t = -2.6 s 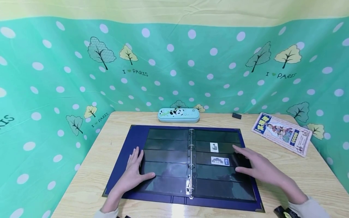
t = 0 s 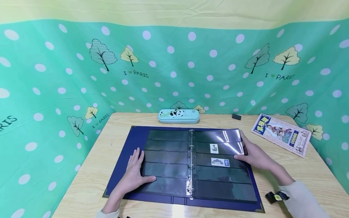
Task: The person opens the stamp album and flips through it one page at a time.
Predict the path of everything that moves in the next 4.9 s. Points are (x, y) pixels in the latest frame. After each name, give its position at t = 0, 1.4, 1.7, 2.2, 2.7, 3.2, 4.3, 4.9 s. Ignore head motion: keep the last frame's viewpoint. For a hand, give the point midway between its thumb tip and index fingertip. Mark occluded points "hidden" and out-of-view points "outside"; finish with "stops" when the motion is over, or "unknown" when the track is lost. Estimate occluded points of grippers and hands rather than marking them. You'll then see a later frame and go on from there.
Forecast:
black album page with grey and blue stamps: (221, 163) (221, 163) (221, 162) (219, 160) (207, 161) (197, 160) (177, 154) (173, 152)
left hand: (147, 165) (147, 164) (152, 162) (170, 165) (188, 165) (185, 155) (159, 148) (153, 144)
right hand: (236, 144) (246, 166) (245, 164) (234, 164) (220, 162) (217, 158) (228, 158) (227, 173)

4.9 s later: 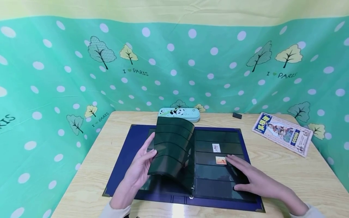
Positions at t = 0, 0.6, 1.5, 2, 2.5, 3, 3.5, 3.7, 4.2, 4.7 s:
black album page with grey and blue stamps: (172, 151) (171, 152) (163, 155) (164, 159) stops
left hand: (153, 143) (148, 143) (135, 151) (135, 156) (139, 157) (145, 158) (150, 163) stops

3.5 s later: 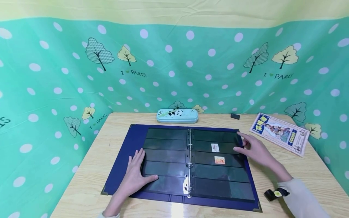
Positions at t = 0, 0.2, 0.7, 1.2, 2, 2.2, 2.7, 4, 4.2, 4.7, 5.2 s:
black album page with white and orange stamps: (221, 163) (221, 163) (221, 163) (221, 162) (220, 162) (220, 162) (220, 163) (201, 165) (196, 164) (191, 162) (181, 155)
right hand: (235, 141) (233, 141) (231, 143) (230, 145) (236, 148) (239, 154) (242, 163) (210, 164) (207, 162) (215, 159) (225, 153)

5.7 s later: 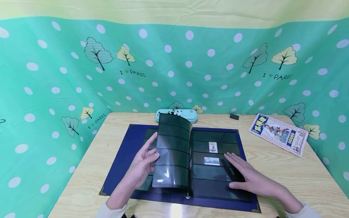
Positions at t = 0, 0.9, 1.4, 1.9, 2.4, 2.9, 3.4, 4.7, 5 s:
black album page with white and orange stamps: (173, 152) (168, 152) (162, 154) (160, 157) (160, 159) stops
left hand: (155, 143) (148, 141) (138, 140) (135, 146) (136, 150) (140, 155) (143, 159) unknown
right hand: (225, 169) (224, 177) unknown

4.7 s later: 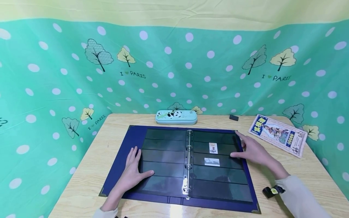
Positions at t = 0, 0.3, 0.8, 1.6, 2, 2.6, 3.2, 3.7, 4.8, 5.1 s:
black album page with figure and landscape stamps: (220, 164) (220, 165) (220, 164) (219, 164) (219, 164) (219, 164) (216, 163) (208, 163) (190, 162) (182, 156)
right hand: (232, 143) (231, 146) (229, 146) (234, 145) (237, 155) (240, 166) (228, 161) (214, 162) (209, 161) (218, 159)

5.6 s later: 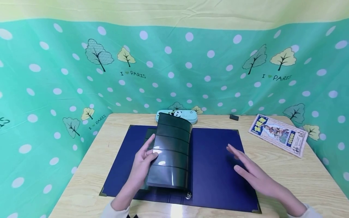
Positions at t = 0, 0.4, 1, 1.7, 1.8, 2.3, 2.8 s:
black album page with figure and landscape stamps: (172, 153) (170, 152) (172, 151) (161, 155) (160, 156) (161, 159) (162, 161)
left hand: (154, 144) (151, 144) (154, 144) (135, 145) (134, 146) (135, 150) (140, 157)
right hand: (231, 156) (228, 170) (228, 177) stops

